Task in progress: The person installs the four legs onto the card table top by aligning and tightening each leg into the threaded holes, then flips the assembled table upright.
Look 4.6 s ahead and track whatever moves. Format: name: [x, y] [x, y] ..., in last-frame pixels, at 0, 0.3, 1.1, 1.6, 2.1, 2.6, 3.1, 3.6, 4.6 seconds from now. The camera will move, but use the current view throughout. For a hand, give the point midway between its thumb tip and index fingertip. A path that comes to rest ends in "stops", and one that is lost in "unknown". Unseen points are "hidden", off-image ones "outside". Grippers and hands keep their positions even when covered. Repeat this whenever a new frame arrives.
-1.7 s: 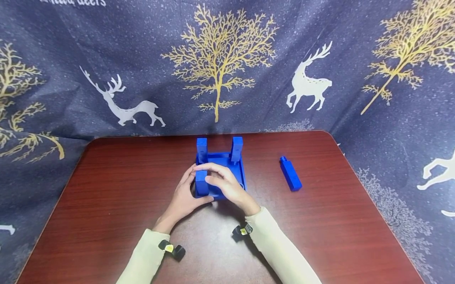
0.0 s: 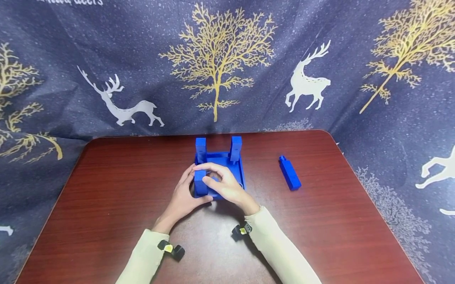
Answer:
right hand: [196, 174] [196, 174] [199, 169] [232, 158] [280, 152] [295, 152] [293, 160] [290, 167] [290, 172]

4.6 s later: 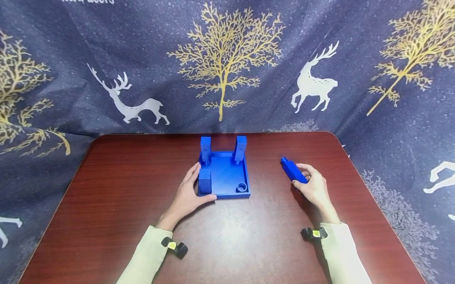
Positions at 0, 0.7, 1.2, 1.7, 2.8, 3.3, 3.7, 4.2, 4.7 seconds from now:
blue table leg: [294, 172] [294, 164] [287, 158] [261, 167] [247, 176] stops
right hand: [295, 173] [298, 159] [289, 152] [263, 161] [247, 169] [243, 171] [245, 170] stops

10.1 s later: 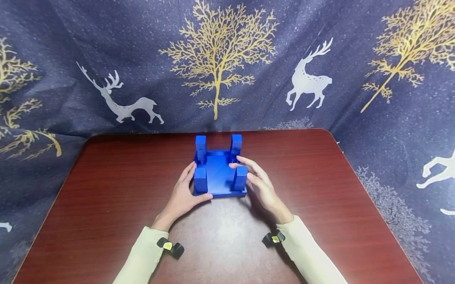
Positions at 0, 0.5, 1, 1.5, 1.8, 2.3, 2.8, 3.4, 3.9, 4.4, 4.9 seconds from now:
left hand: [202, 178] [202, 178] [203, 178] [202, 180] [202, 180] [202, 180] [202, 179] [201, 179] [182, 163] [175, 159] [181, 158]

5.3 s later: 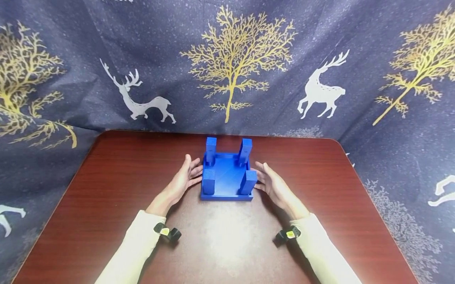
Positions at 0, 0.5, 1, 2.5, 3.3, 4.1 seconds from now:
blue square table top: [227, 177] [227, 177] [228, 169] [232, 155] [230, 156] [229, 160]
blue table leg: [208, 182] [208, 184] [206, 193] [220, 178] hidden hidden
blue table leg: [248, 182] [248, 185] [249, 193] hidden hidden hidden
left hand: [193, 158] [193, 157] [193, 154] [195, 163] [193, 166] [198, 169]
right hand: [259, 164] [260, 164] [265, 158] [274, 152] [265, 162] [262, 168]

